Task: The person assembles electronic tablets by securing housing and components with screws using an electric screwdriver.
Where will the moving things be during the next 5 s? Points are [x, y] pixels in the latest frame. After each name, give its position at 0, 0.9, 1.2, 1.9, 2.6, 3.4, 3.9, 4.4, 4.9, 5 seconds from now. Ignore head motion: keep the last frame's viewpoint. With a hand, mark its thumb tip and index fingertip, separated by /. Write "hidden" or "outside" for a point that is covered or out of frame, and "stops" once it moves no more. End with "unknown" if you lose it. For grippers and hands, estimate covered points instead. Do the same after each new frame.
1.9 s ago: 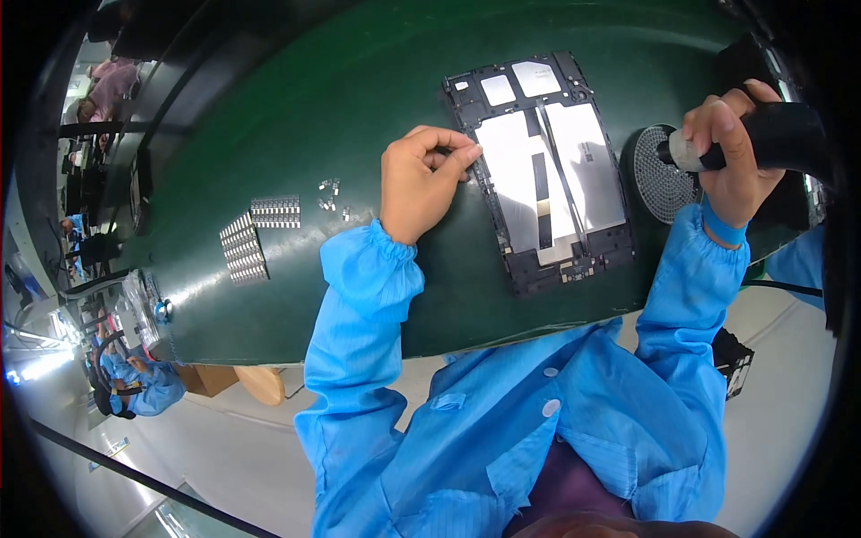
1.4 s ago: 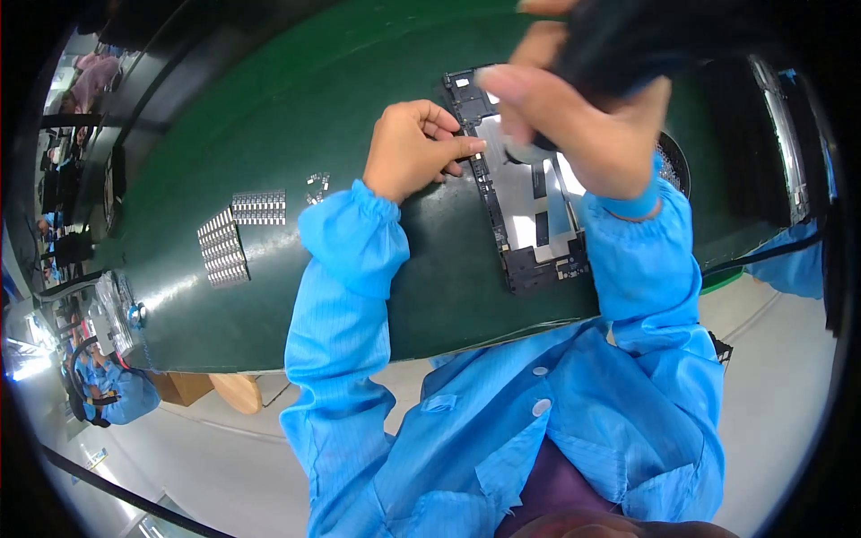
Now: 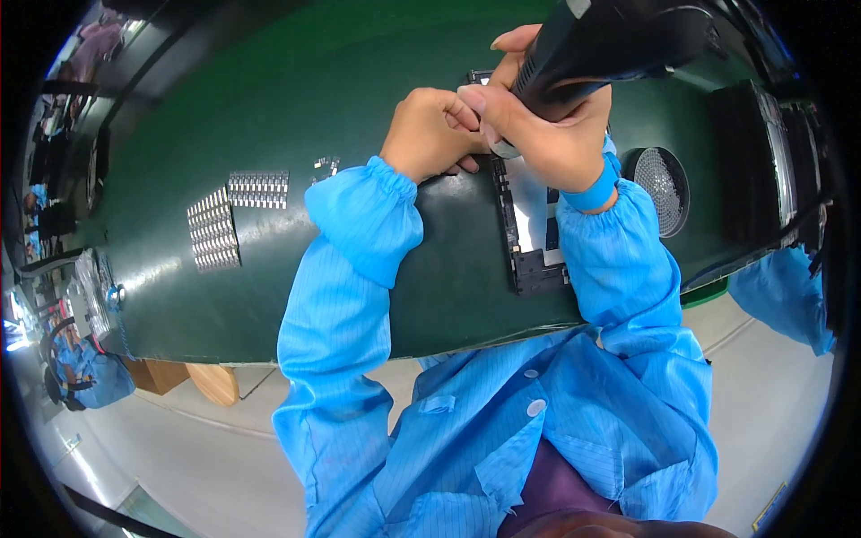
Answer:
black electric screwdriver: [579, 61] [747, 152] [737, 147] [737, 144] [585, 11] [574, 27] [607, 32] [601, 36] [618, 38] [657, 45]
left hand: [488, 140]/[474, 132] [479, 147]/[455, 135] [471, 145]/[454, 136] [462, 120]/[447, 121] [483, 111]/[473, 122] stops
right hand: [476, 98]/[495, 41] [698, 131]/[718, 114] [682, 130]/[703, 109] [680, 129]/[700, 110] [475, 53]/[499, 9] [465, 75]/[483, 28] [491, 79]/[509, 30] [482, 89]/[501, 37] [497, 86]/[518, 29] [543, 73]/[569, 16]

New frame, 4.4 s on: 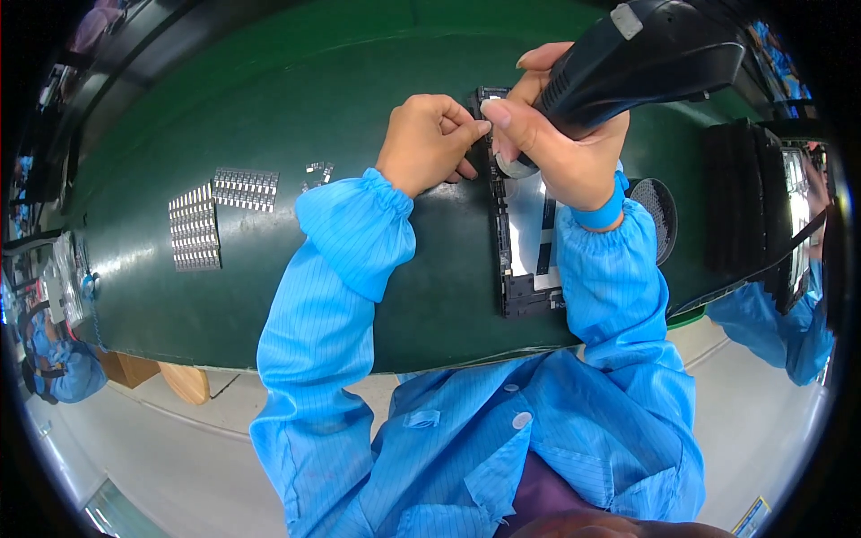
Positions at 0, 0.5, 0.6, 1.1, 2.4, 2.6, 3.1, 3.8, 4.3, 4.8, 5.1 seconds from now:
black electric screwdriver: [619, 70] [636, 75] [673, 87] [725, 182] [683, 176] [679, 161] [604, 204] [613, 170] [711, 170] stops
open black and silver tablet: [542, 202] [542, 202] [542, 202] [549, 183] outside stops
open black and silver tablet: hidden hidden hidden [656, 19] [656, 19] [656, 19] [656, 19] [585, 3] [529, 176] [537, 202] [537, 202]
left hand: [485, 128]/[472, 136] [481, 128]/[469, 133] [479, 130]/[468, 134] [541, 297]/[551, 269] [645, 511]/[673, 489] [585, 242]/[647, 194] [576, 66]/[606, 53] [498, 31]/[525, 5] [468, 291]/[501, 250] [334, 178]/[324, 169] [318, 180]/[310, 182]
right hand: [490, 109]/[517, 57] [507, 108]/[536, 52] [555, 101]/[590, 46] [650, 175]/[682, 140] [622, 195]/[654, 129] [622, 193]/[653, 125] [593, 233]/[615, 170] [602, 202]/[626, 157] [643, 176]/[669, 125] [656, 175]/[680, 131] [641, 179]/[669, 137]

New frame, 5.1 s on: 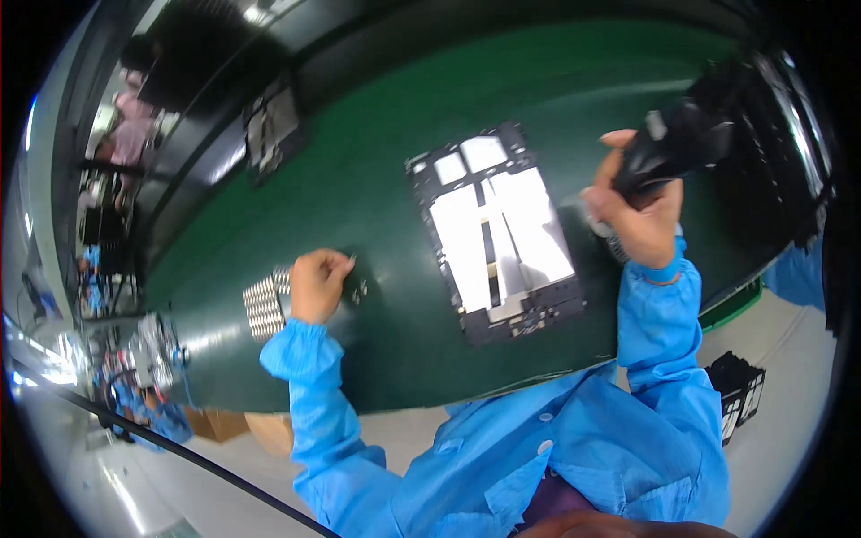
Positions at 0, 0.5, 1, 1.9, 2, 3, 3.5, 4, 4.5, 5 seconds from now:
black electric screwdriver: [666, 151] [604, 163] [737, 153] [707, 128] [709, 128] [697, 169] [619, 179] [476, 125] [468, 137] [522, 129]
small metal bracket: [352, 258] [350, 263] [410, 270] [440, 179] [439, 179] [466, 236] [469, 226] [471, 227] hidden hidden
left hand: [348, 262]/[344, 264] [347, 269]/[344, 264] [402, 277]/[405, 270] [425, 187]/[424, 183] [422, 188]/[421, 181] [464, 241]/[463, 237] [466, 232]/[464, 229] [469, 231]/[455, 222] stops
right hand: [586, 192]/[603, 135] [566, 219]/[578, 163] [673, 157]/[691, 131] [641, 139]/[660, 120] [642, 139]/[660, 121] [608, 180]/[633, 134] [491, 228]/[509, 155] [406, 202]/[408, 152] [404, 214]/[406, 169] [434, 191]/[445, 133]

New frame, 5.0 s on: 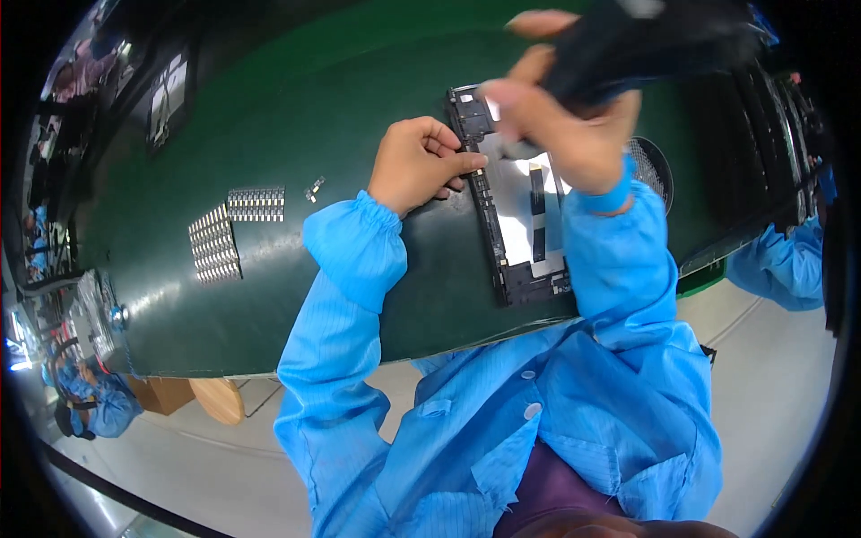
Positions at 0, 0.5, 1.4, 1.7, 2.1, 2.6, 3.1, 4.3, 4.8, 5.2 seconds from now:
black electric screwdriver: [619, 54] [726, 134] [712, 116] [734, 99] [540, 24] [539, 21] [530, 45] [678, 146] [590, 147] [593, 269]
open black and silver tablet: [527, 196] [527, 196] [527, 196] [527, 196] [527, 196] [527, 196] [527, 196] outside outside outside
left hand: [475, 161]/[455, 151] [457, 168]/[437, 162] [449, 172]/[433, 168] [472, 201]/[456, 189] [484, 202]/[464, 195] unknown
right hand: [503, 91]/[525, 36] [672, 118]/[685, 103] [651, 101]/[668, 88] [658, 84]/[677, 47] [436, 92]/[449, 39] [437, 94]/[454, 45] [429, 109]/[441, 63] [599, 162]/[622, 122] [572, 242]/[553, 157] [633, 362]/[554, 342]

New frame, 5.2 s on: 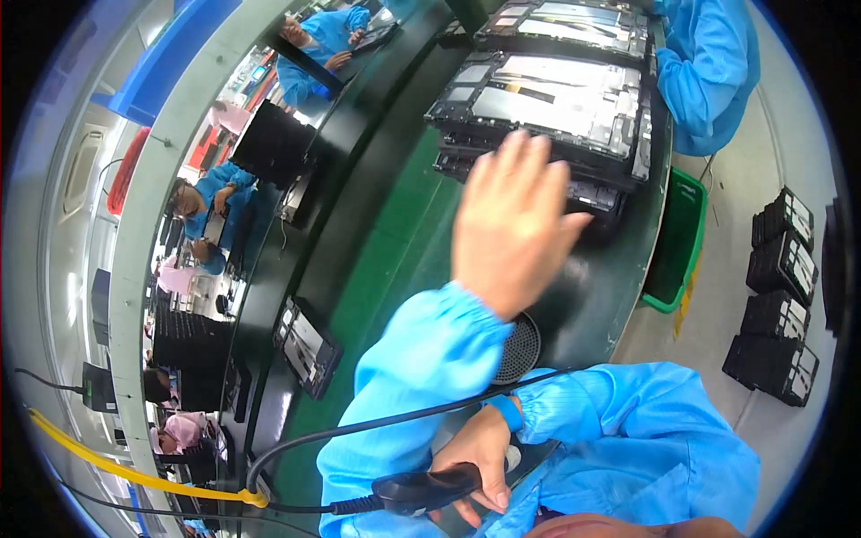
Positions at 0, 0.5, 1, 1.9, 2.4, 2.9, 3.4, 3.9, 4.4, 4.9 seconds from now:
black electric screwdriver: [424, 488] [431, 477] [439, 474] [457, 265] [460, 262] [452, 266] [447, 265] [470, 286] [447, 308] [385, 377]
open black and silver tablet: [541, 102] [544, 93] [515, 97] [396, 392] [440, 412] stops
small metal bracket: hidden hidden hidden hidden hidden hidden hidden hidden [389, 480] [395, 431]
left hand: [567, 223]/[550, 166] [603, 180]/[579, 144] [561, 154]/[568, 106] [399, 460]/[397, 444] [512, 477]/[488, 462] [509, 464]/[494, 460] [505, 463]/[494, 460] [418, 480]/[407, 477] [392, 483]/[382, 481] [395, 438]/[393, 434]
right hand: [509, 508]/[441, 521] [516, 491]/[478, 507] [522, 485]/[475, 502] [442, 354]/[421, 306] [435, 314]/[431, 283] [427, 312]/[425, 287] [427, 316]/[423, 291] [457, 286]/[434, 267] [433, 321]/[413, 294] [387, 393]/[368, 364]

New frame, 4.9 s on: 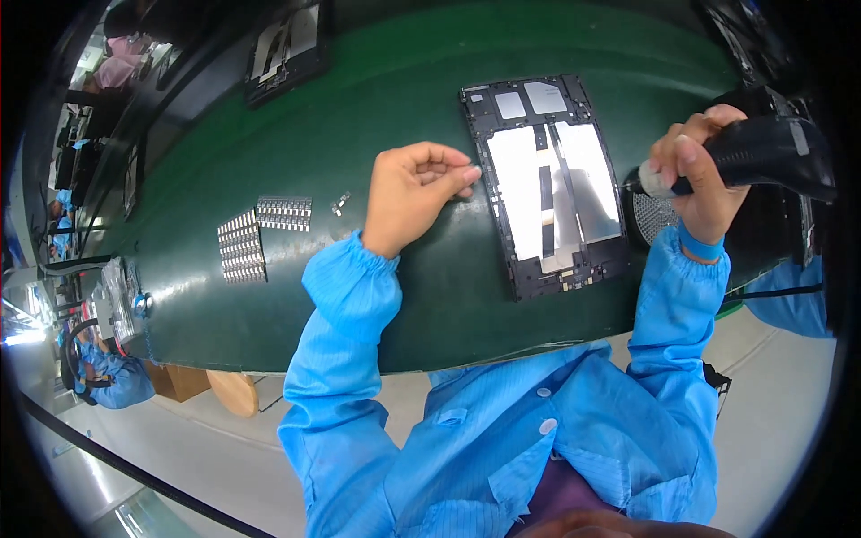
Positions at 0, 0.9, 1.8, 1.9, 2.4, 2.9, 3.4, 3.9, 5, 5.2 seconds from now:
black electric screwdriver: [747, 155] [570, 34] [529, 58] [528, 61] [785, 161] [730, 138] [727, 131] [769, 147] [540, 30] [528, 40]
small metal bracket: [478, 165] [495, 160] hidden hidden hidden hidden hidden hidden hidden hidden
left hand: [472, 174]/[466, 166] [493, 157]/[480, 152] [480, 158]/[483, 148] [480, 157]/[485, 147] [478, 152]/[465, 141] [471, 162]/[459, 161] [461, 145]/[458, 157] [477, 147]/[471, 156] [488, 149]/[486, 159] [485, 151]/[485, 158]
right hand: [687, 147]/[702, 106] [461, 101]/[478, 60] [433, 137]/[444, 99] [430, 138]/[444, 102] [721, 142]/[736, 108] [680, 128]/[692, 116] [672, 123]/[687, 115] [708, 120]/[723, 98] [456, 93]/[474, 61] [449, 115]/[465, 82]

